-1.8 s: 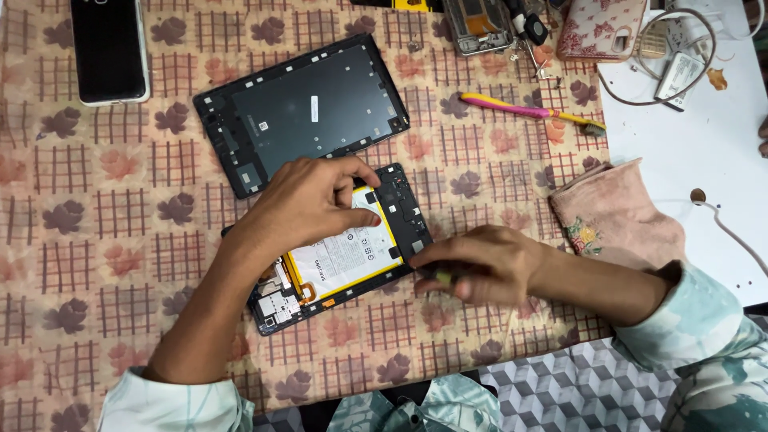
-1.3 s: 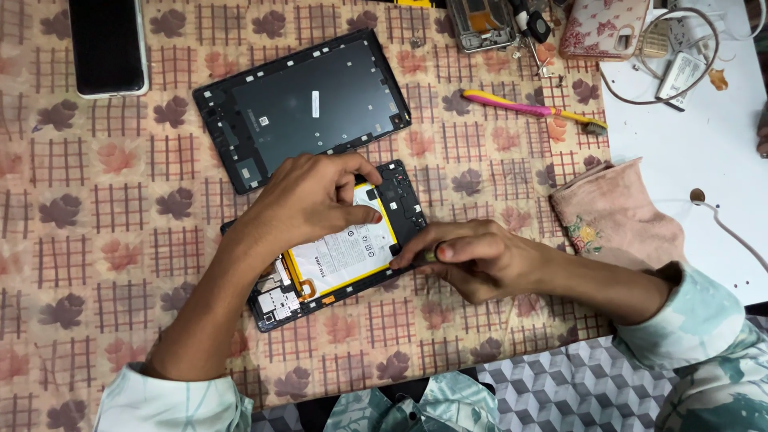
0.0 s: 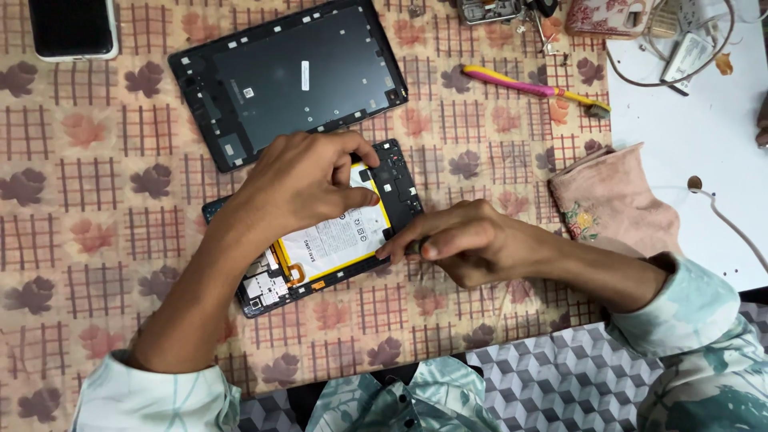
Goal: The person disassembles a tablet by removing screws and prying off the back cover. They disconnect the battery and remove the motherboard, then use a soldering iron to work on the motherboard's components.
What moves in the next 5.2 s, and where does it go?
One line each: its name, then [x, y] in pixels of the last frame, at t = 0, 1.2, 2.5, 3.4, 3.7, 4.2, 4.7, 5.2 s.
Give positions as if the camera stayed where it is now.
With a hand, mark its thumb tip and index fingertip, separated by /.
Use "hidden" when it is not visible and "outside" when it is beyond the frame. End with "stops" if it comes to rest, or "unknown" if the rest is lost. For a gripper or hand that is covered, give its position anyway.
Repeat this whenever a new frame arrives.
black and green screwdriver: [416, 247] [414, 226] [411, 232] [419, 202] [439, 144] [441, 138] [439, 141] [437, 147]
left hand: [368, 206]/[367, 170] [401, 236]/[379, 202] [389, 241]/[375, 201] [381, 237]/[368, 228] [385, 250]/[390, 239] [377, 239]/[374, 239] [376, 245]/[384, 236] [231, 45]/[244, 42]
right hand: [426, 260]/[410, 242] [406, 253]/[409, 213] [403, 277]/[406, 239] [418, 230]/[431, 160] [431, 172]/[463, 81] [436, 165]/[459, 80] [436, 166]/[456, 80] [433, 174]/[450, 85]

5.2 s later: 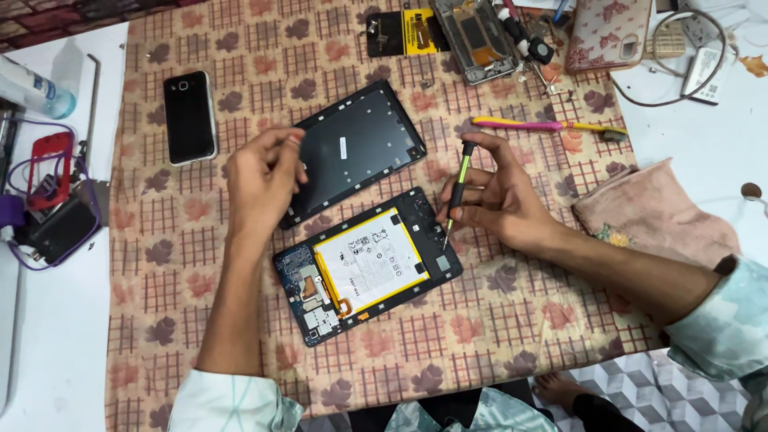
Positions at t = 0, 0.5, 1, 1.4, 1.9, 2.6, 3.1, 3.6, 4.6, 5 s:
black and green screwdriver: [458, 190] [457, 193] [454, 196] [452, 197] [460, 227] [457, 234] [449, 258] [440, 262] [438, 244] [431, 247]
left hand: [295, 136]/[304, 132] [229, 156]/[239, 143] [261, 165]/[270, 130] [277, 167]/[289, 134] [425, 267]/[410, 204] [418, 252]/[410, 198] [416, 250]/[408, 197] [412, 246]/[407, 196] [425, 261]/[403, 198] [423, 266]/[407, 193]
right hand: [458, 212]/[462, 138] [458, 218]/[461, 143] [456, 221]/[457, 147] [455, 222]/[454, 150] [451, 253]/[462, 200] [447, 260]/[454, 208] [444, 273]/[454, 244] [448, 279]/[444, 251] [443, 265]/[423, 225] [447, 281]/[429, 239]

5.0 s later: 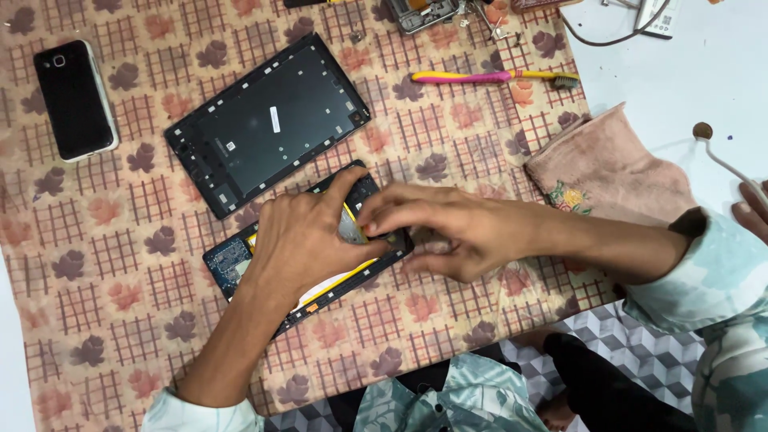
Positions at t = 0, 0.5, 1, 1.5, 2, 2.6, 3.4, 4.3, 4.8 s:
black and green screwdriver: [386, 234] [394, 223] [390, 226] [375, 240] [383, 241] [408, 144] [411, 152] [437, 144] [438, 176]
left hand: [384, 250]/[357, 170] [389, 237]/[357, 169] [385, 252]/[375, 239] [373, 245]/[372, 236] [382, 250]/[366, 249] [396, 255]/[387, 256] [180, 91]/[194, 92] [390, 271]/[334, 162] [387, 268]/[335, 171]
right hand: [410, 267]/[381, 229] [402, 246]/[368, 214] [395, 249]/[373, 215] [403, 262]/[367, 256] [403, 258]/[374, 243] [413, 180]/[401, 91] [419, 191]/[401, 100] [408, 179]/[423, 157] [402, 211]/[408, 201]

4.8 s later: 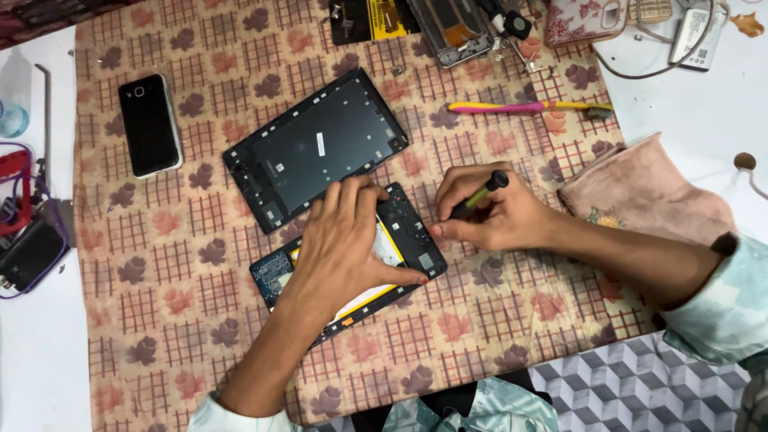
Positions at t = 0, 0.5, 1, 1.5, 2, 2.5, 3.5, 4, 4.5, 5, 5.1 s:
black and green screwdriver: [473, 202] [479, 231] [480, 223] [466, 198] [460, 202] [454, 205] [446, 165] [440, 158] [433, 158] [465, 241] [482, 280]
left hand: [422, 287]/[377, 195] [417, 289]/[371, 191] [417, 291]/[377, 194] [418, 294]/[378, 196] [416, 299]/[377, 194] [417, 298]/[376, 191] [417, 299]/[377, 193] [418, 295]/[378, 192] [416, 300]/[381, 196] [402, 301]/[387, 195] [399, 300]/[390, 197]
right hand: [437, 233]/[444, 224] [452, 257]/[443, 248] [439, 250]/[438, 242] [442, 218]/[434, 204] [430, 243]/[413, 236] [430, 211]/[426, 197] [431, 178]/[427, 168] [428, 166]/[425, 165] [428, 157]/[424, 166] [459, 277]/[462, 260] [459, 301]/[468, 288]

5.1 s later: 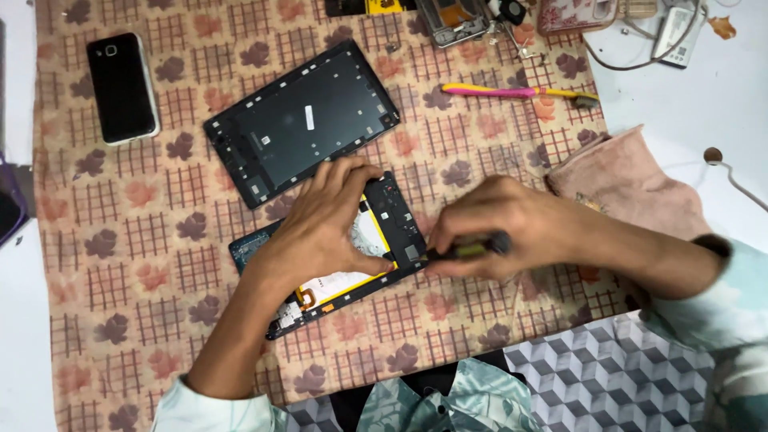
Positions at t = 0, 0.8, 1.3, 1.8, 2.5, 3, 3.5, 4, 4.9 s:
black and green screwdriver: [466, 251] [474, 310] [480, 302] [453, 311] [488, 180] [461, 134] [447, 163] [464, 144] [443, 161]
small black plastic speaker cover: [400, 221] [400, 221] [400, 221] [400, 221] [397, 226] [365, 168] [366, 179] [403, 178] [431, 166]
left hand: [381, 274]/[372, 170] [385, 280]/[374, 172] [385, 279]/[376, 172] [390, 284]/[372, 171] [395, 282]/[375, 182] [353, 194]/[363, 162] [345, 184]/[351, 161] [389, 216]/[379, 164] [375, 237]/[378, 221]
right hand: [443, 272]/[452, 259] [444, 299]/[446, 284] [450, 292]/[450, 281] [452, 318]/[434, 297] [458, 163]/[448, 189] [425, 138]/[415, 142] [411, 184]/[400, 150] [426, 147]/[418, 135] [417, 148]/[411, 130]

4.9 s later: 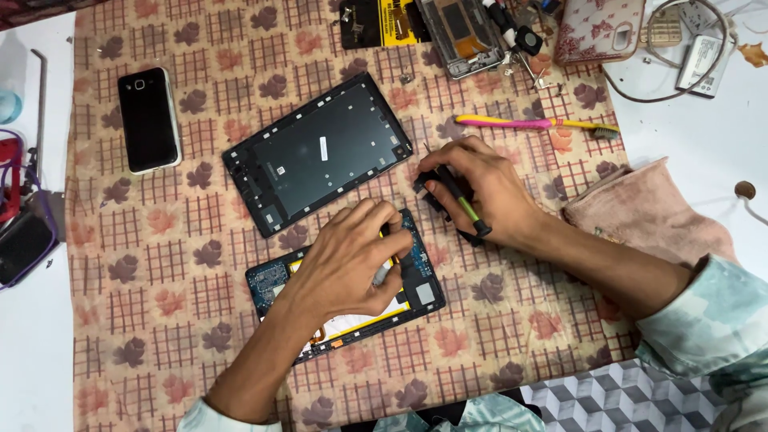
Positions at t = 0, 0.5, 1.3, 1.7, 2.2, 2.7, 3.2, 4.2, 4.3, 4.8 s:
black and green screwdriver: [460, 198] [463, 190] [441, 173] [452, 169] [471, 322] [453, 326] [436, 330] [426, 310] [427, 308] [436, 396]
left hand: [389, 271]/[393, 256] [392, 264]/[384, 256] [387, 264]/[375, 255] [380, 262]/[372, 252] [374, 260]/[365, 246] [373, 260]/[367, 248] [373, 261]/[368, 248] [383, 255]/[384, 224] [382, 256]/[385, 222] [404, 242]/[398, 222]
right hand: [434, 184]/[427, 167] [456, 172]/[435, 156] [454, 178]/[454, 167] [452, 201]/[440, 195] [449, 291]/[464, 292] [440, 284]/[451, 296] [433, 296]/[443, 310] [431, 289]/[426, 287] [421, 293]/[419, 284] [422, 381]/[408, 398]

